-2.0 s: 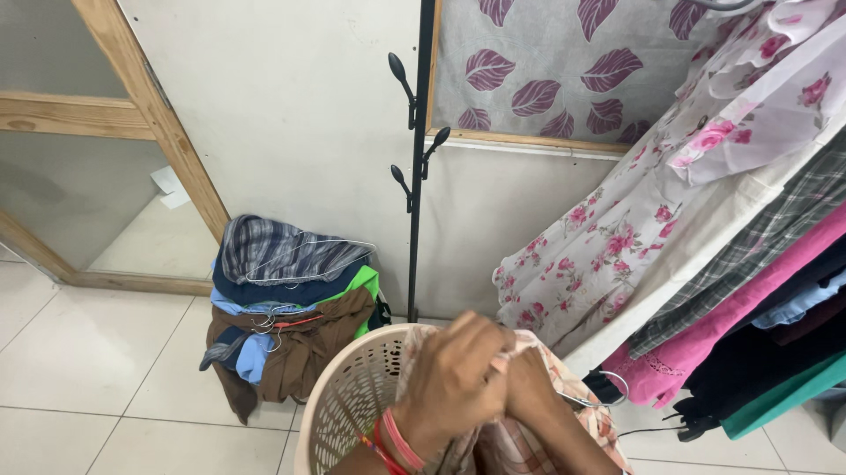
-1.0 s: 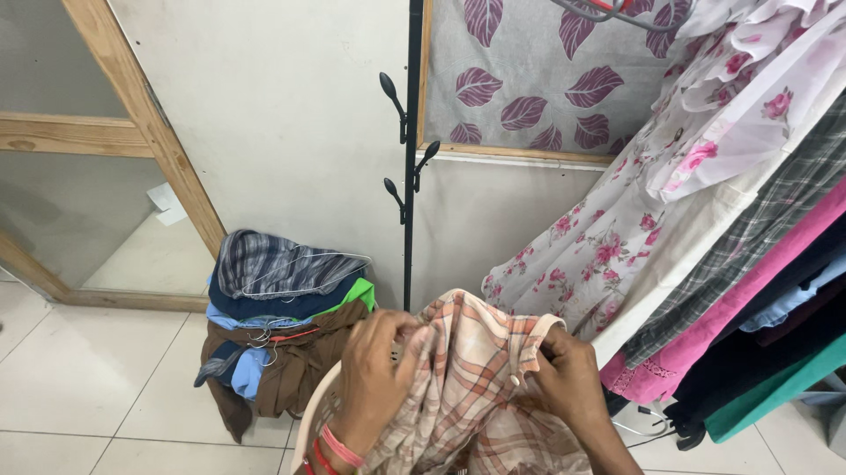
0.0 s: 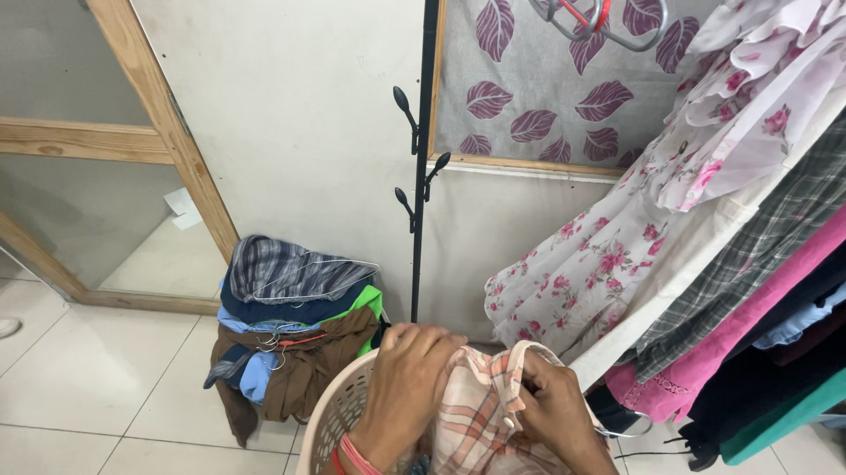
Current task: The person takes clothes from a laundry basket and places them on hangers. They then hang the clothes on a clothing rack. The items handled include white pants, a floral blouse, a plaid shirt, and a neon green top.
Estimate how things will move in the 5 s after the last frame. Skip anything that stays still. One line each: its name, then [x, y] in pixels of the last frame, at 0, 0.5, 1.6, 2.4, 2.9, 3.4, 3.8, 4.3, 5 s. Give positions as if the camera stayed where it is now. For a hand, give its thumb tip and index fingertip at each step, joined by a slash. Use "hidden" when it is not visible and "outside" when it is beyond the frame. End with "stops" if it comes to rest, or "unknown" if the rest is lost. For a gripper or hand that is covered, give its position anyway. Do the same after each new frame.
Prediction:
peach plaid shirt: [478, 409] [453, 398] [483, 404] [513, 424] [522, 390] [529, 356] [518, 368] [572, 347] [616, 339]
thin silver wire hanger: [615, 429] hidden [597, 329] [560, 331] [552, 303] [526, 293] [548, 284] [617, 226] [659, 246]
left hand: [456, 354]/[458, 339] [393, 302]/[404, 312] [404, 349]/[403, 351] [497, 368]/[483, 367] [459, 341]/[463, 334] [461, 333]/[467, 325] [478, 314]/[479, 308] [539, 256]/[535, 249] [580, 260]/[577, 248]
right hand: [508, 381]/[502, 370] [589, 358]/[587, 340] [616, 330]/[597, 326] [576, 333]/[558, 329] [611, 337]/[629, 336] [507, 375]/[519, 379] [788, 378]/outside [701, 288]/[712, 251] [724, 240]/[695, 256]

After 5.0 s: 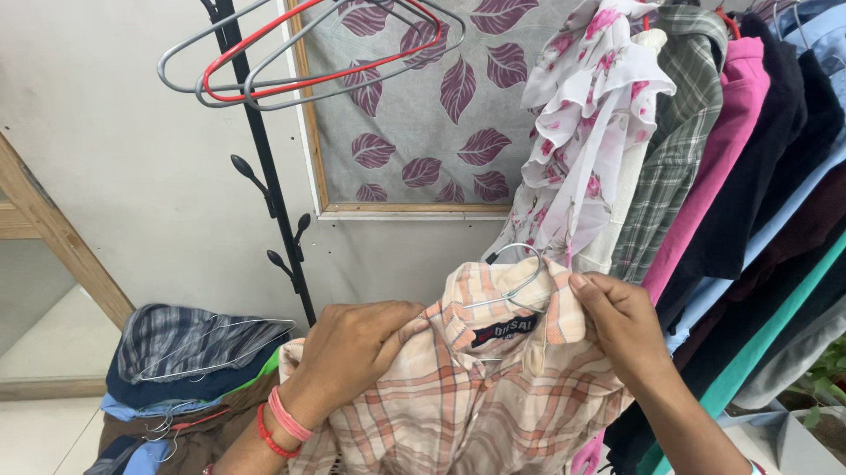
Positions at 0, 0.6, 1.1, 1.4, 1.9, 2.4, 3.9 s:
peach plaid shirt: [469, 402] [463, 414] [469, 435] [483, 422] [534, 406] [550, 406] [523, 425]
thin silver wire hanger: [506, 297] [467, 285] [478, 304] [495, 281] [526, 256] [551, 255] [521, 253]
left hand: [417, 326]/[418, 311] [418, 302]/[407, 289] [412, 317]/[412, 300] [452, 339]/[435, 277] [521, 401]/[512, 340] [539, 399]/[538, 359] [558, 253]/[539, 213]
right hand: [573, 281]/[554, 297] [522, 333]/[516, 296] [534, 349]/[529, 313] [552, 328]/[552, 297] [581, 305]/[579, 276] [608, 304]/[596, 279] [561, 362]/[560, 317]

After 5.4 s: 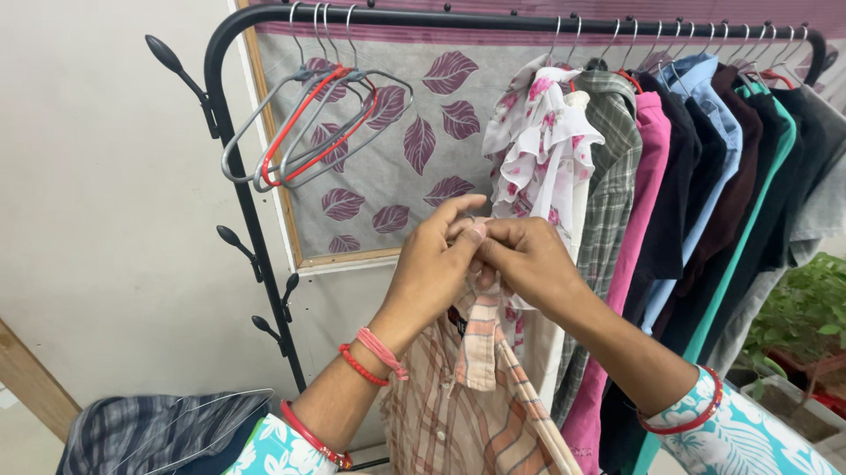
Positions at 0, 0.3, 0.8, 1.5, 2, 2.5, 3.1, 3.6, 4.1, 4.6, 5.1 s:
peach plaid shirt: [476, 402] [501, 348] [487, 244] [495, 226] [507, 226] [508, 229] [520, 255] stops
thin silver wire hanger: [476, 222] [500, 156] [500, 60] [502, 48] [505, 58] [506, 63] [515, 58] [524, 53] stops
gray hanger: [344, 125] [344, 125] [344, 125] [344, 125] [344, 125] [344, 125] [344, 125] [365, 85] [357, 109] [389, 109] [409, 99]
left hand: [476, 230]/[479, 204] [530, 212]/[478, 154] [511, 123]/[497, 88] [509, 83]/[513, 66] [516, 97]/[518, 81] [517, 111]/[504, 91] [481, 114]/[459, 113] [359, 111]/[356, 110] [343, 169]/[326, 159] [418, 156]/[390, 148] [454, 166]/[430, 144]
right hand: [474, 240]/[467, 255] [493, 153]/[486, 170] [499, 25]/[495, 43] [503, 16]/[509, 32] [502, 32]/[514, 42] [501, 63]/[514, 64] [466, 71]/[474, 59] [374, 98]/[385, 90] [342, 140]/[356, 144] [385, 108]/[381, 127] [421, 95]/[414, 115]

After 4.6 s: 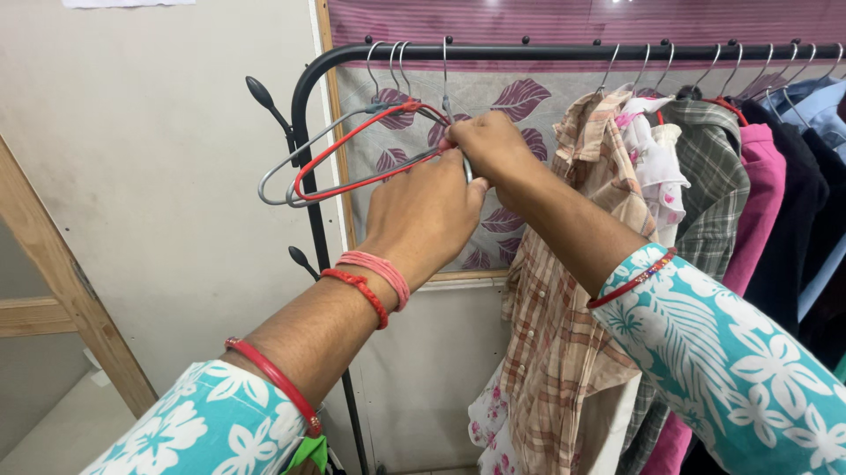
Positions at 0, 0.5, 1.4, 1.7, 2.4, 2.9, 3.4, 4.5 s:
gray hanger: [456, 139] [477, 132] [569, 361] [581, 433] outside outside outside outside
left hand: [481, 187]/[453, 176] [518, 202]/[495, 177] [521, 262]/[509, 263] [566, 330]/[563, 343] outside outside outside outside
right hand: [451, 135]/[445, 152] [488, 124]/[480, 143] [631, 371]/[620, 402] [645, 428]/[629, 427] outside outside outside outside

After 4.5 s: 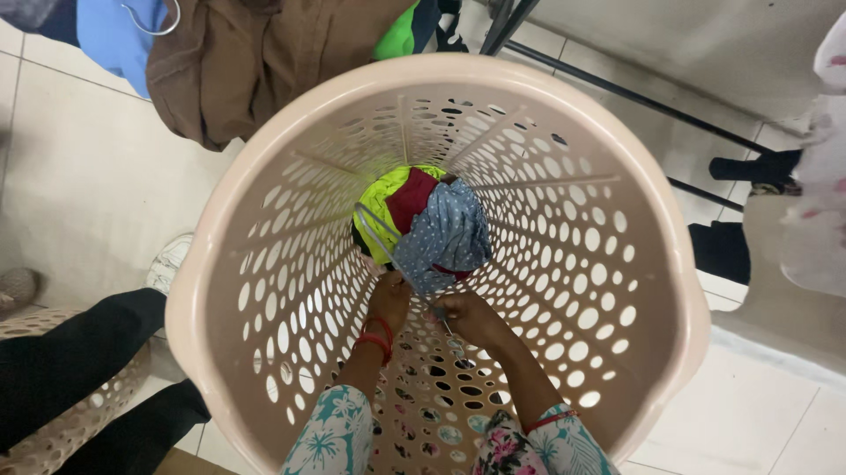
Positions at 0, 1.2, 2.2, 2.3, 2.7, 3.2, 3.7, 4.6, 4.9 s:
gray hanger: [410, 270] [498, 276] outside outside outside hidden hidden hidden hidden
neon green top: [377, 211] [394, 216] outside outside outside hidden hidden hidden hidden
left hand: [408, 282]/[403, 274] [402, 253]/[399, 250] outside outside unknown
right hand: [437, 321]/[431, 319] [435, 292]/[443, 290] outside outside outside unknown

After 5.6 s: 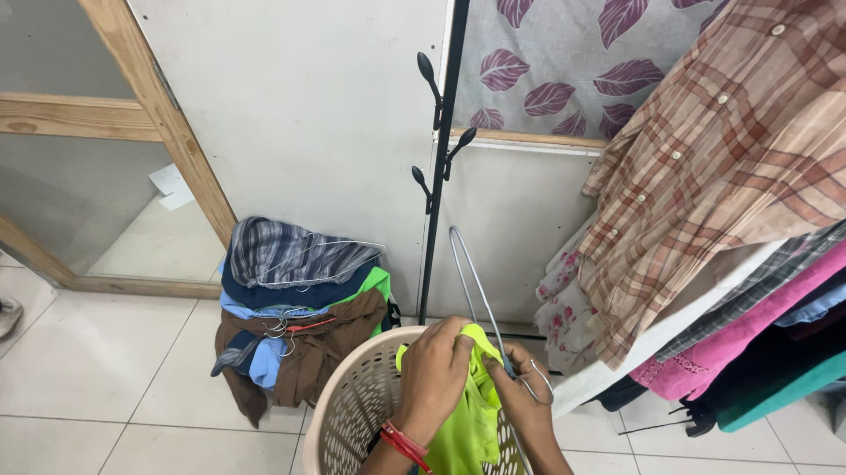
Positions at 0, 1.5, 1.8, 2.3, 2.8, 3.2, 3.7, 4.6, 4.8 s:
gray hanger: [492, 336] [559, 334] [580, 300] [654, 298] [517, 345] [510, 365] [499, 378] [528, 348] [516, 351]
neon green top: [469, 402] [454, 380] [431, 393] [445, 412] [457, 387] [450, 395] [472, 403] [462, 354] [470, 367]
left hand: [468, 337]/[467, 328] [440, 285]/[444, 297] [458, 291]/[460, 302] [497, 306]/[496, 320] [429, 282]/[440, 292] [398, 277]/[404, 282] [454, 309]/[455, 296] [479, 354]/[467, 327] [489, 345]/[468, 321]
right hand: [488, 359]/[486, 353] [558, 339]/[554, 336] [638, 346]/[596, 340] [682, 371]/[595, 379] [559, 353]/[533, 372] [530, 371]/[534, 390] [509, 378]/[524, 406] [549, 357]/[537, 373] [538, 368]/[529, 375]

